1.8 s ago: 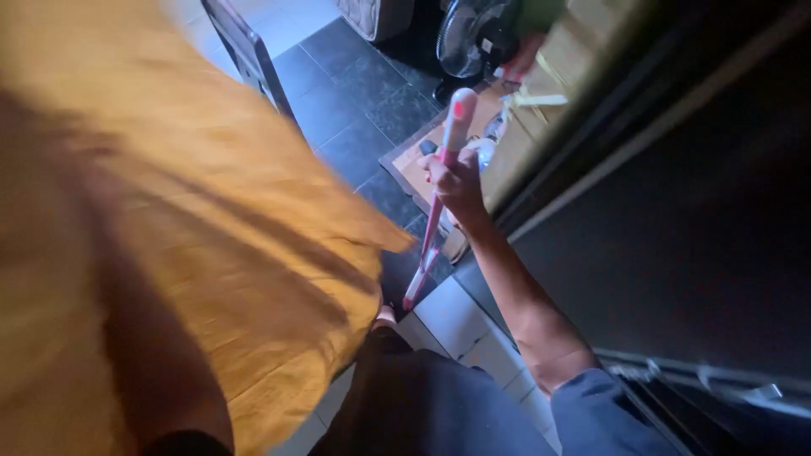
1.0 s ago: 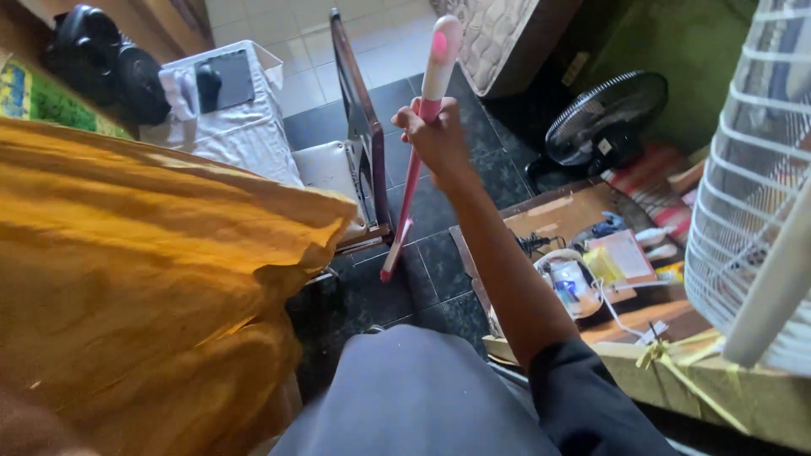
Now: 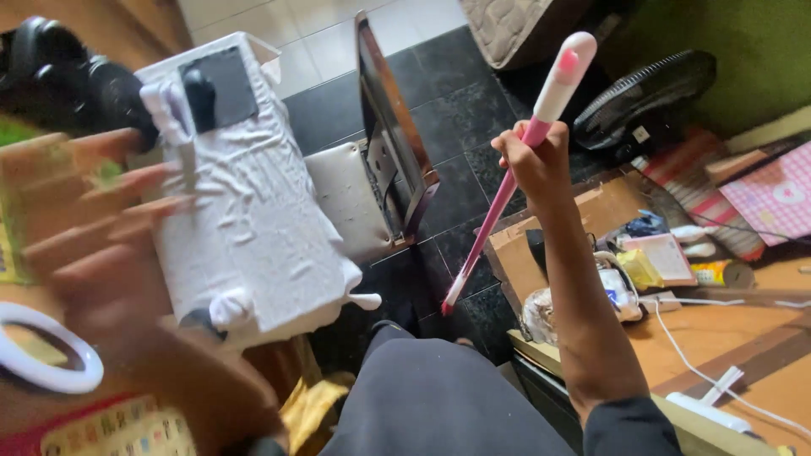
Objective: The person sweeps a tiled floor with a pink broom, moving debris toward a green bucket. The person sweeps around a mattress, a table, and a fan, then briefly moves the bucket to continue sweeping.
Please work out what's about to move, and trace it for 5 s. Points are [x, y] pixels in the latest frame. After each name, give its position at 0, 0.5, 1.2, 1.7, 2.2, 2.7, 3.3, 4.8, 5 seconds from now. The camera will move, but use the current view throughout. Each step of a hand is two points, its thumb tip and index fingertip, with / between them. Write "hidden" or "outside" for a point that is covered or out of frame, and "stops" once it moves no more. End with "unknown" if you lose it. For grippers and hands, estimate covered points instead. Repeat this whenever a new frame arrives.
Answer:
pink and white broom: [498, 205] [481, 97] outside outside outside outside outside outside outside
right hand: [498, 139]/[510, 158] [500, 3]/[506, 16] outside outside outside outside outside outside outside

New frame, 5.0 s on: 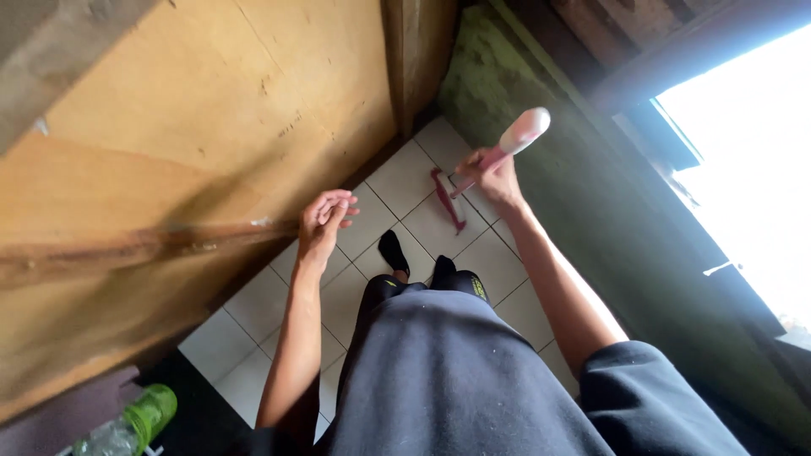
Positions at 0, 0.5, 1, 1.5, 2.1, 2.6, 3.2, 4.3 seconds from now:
pink and white broom: [475, 176] [464, 157] [419, 178] [414, 189] [361, 269] [348, 263] [373, 245] [296, 348]
left hand: [343, 199]/[348, 192] [335, 162]/[342, 155] [309, 163]/[343, 133] [350, 250]/[364, 271] [266, 386]/[279, 400] [264, 365]/[280, 376] [295, 329]/[328, 341] outside
right hand: [456, 169]/[462, 175] [449, 163]/[458, 171] [402, 184]/[410, 179] [397, 209]/[400, 207] [367, 273]/[366, 271] [361, 264]/[355, 257] [382, 250]/[380, 242] [307, 345]/[310, 341]

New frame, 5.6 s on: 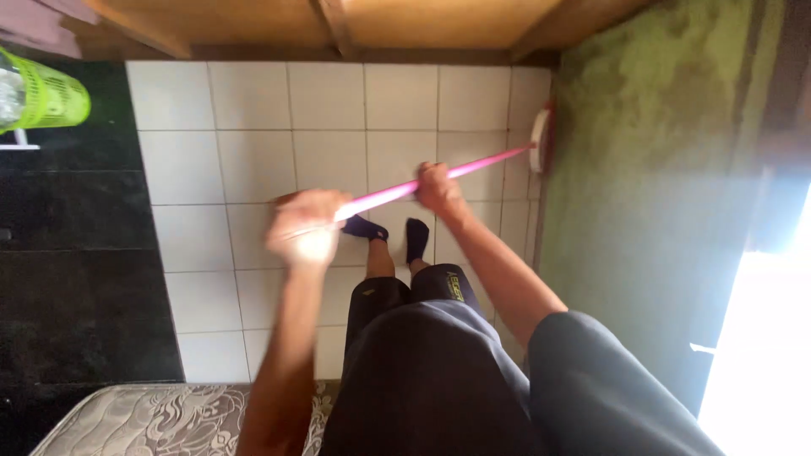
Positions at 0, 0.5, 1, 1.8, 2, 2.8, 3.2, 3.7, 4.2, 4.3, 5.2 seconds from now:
pink and white broom: [428, 181] [377, 210] [450, 223] [308, 239] [341, 212] [113, 229] [72, 205] outside outside outside outside
left hand: [297, 217]/[310, 234] [266, 321]/[275, 326] [335, 277]/[354, 294] [89, 399]/[109, 404] [193, 293]/[194, 302] outside outside outside outside outside outside
right hand: [417, 187]/[425, 193] [354, 214]/[360, 216] [429, 232]/[432, 224] [306, 239]/[308, 224] [351, 206]/[351, 195] [201, 229]/[193, 218] [169, 208]/[171, 186] outside/[6, 255] outside outside outside

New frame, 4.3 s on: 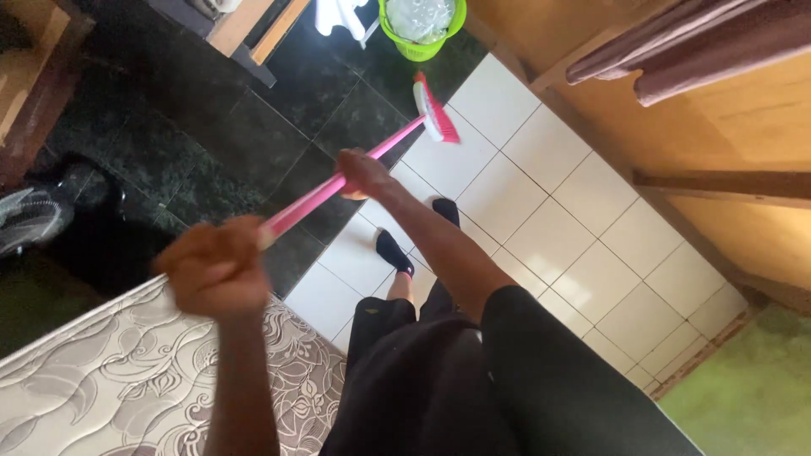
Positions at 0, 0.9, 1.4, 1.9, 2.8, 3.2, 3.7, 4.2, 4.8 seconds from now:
pink and white broom: [355, 171] [386, 172] [387, 201] [511, 262] [636, 392] [654, 416] outside outside outside
left hand: [236, 248]/[218, 265] [248, 265]/[243, 274] [282, 244]/[306, 271] [426, 272]/[427, 283] [609, 418]/[608, 424] [678, 443]/[663, 454] outside outside outside
right hand: [342, 181]/[339, 170] [371, 191]/[370, 175] [367, 206]/[366, 200] [479, 241]/[489, 236] [568, 346]/[573, 342] [598, 360]/[601, 365] [558, 376]/[564, 374] outside [611, 412]/[618, 402]

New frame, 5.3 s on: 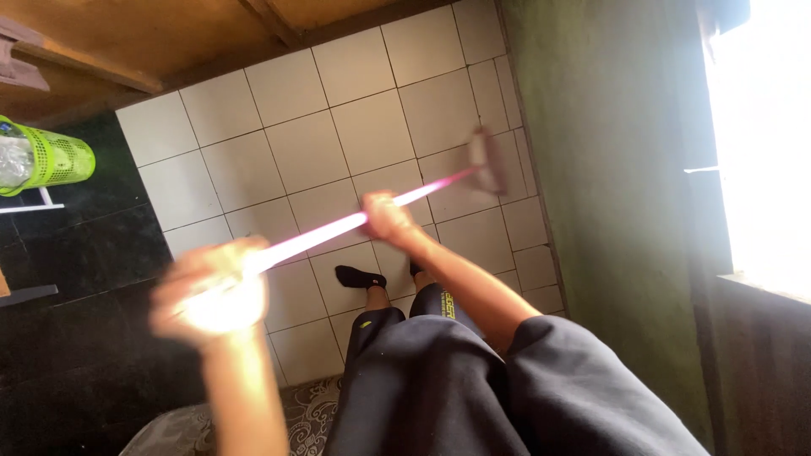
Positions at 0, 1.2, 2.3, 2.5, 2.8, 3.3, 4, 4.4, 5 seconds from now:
pink and white broom: [380, 210] [361, 178] [396, 225] [347, 232] [241, 241] [264, 257] [57, 287] [16, 311] [297, 222]
left hand: [198, 279]/[227, 285] [233, 246]/[245, 249] [260, 275]/[274, 277] [219, 286]/[219, 282] [117, 360]/[131, 372] [63, 386]/[92, 380] outside outside [129, 289]/[145, 275]
right hand: [373, 218]/[376, 219] [375, 187]/[376, 184] [405, 229]/[402, 228] [364, 239]/[361, 236] [256, 259]/[253, 252] [301, 267]/[297, 252] [150, 288]/[147, 283] [151, 310]/[151, 306] [371, 183]/[352, 184]

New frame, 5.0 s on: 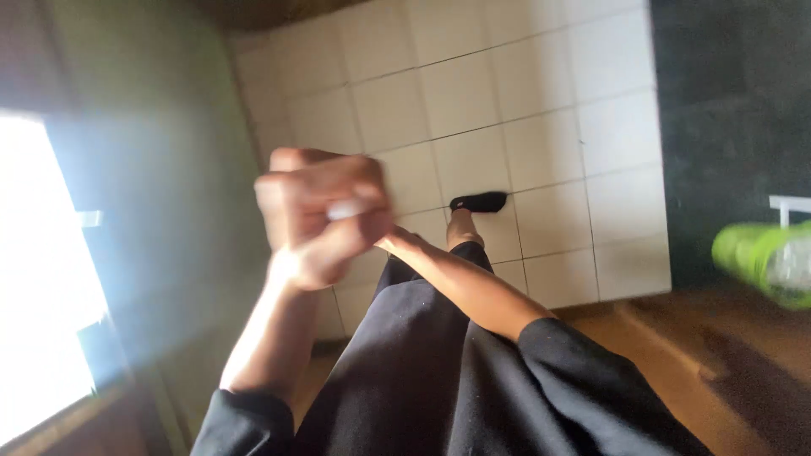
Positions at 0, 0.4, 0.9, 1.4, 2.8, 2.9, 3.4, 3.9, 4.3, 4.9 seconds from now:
pink and white broom: [361, 218] [346, 224] [372, 136] [252, 118] outside outside outside outside outside outside
left hand: [394, 219]/[387, 227] [377, 287]/[369, 293] [240, 202]/[275, 225] [283, 80]/[282, 97] outside outside outside outside outside outside
right hand: [342, 229]/[359, 229] [373, 228]/[375, 221] [384, 166]/[396, 158] [311, 170]/[308, 143] [319, 28]/[332, 23] [340, 19]/[351, 11] outside outside outside outside

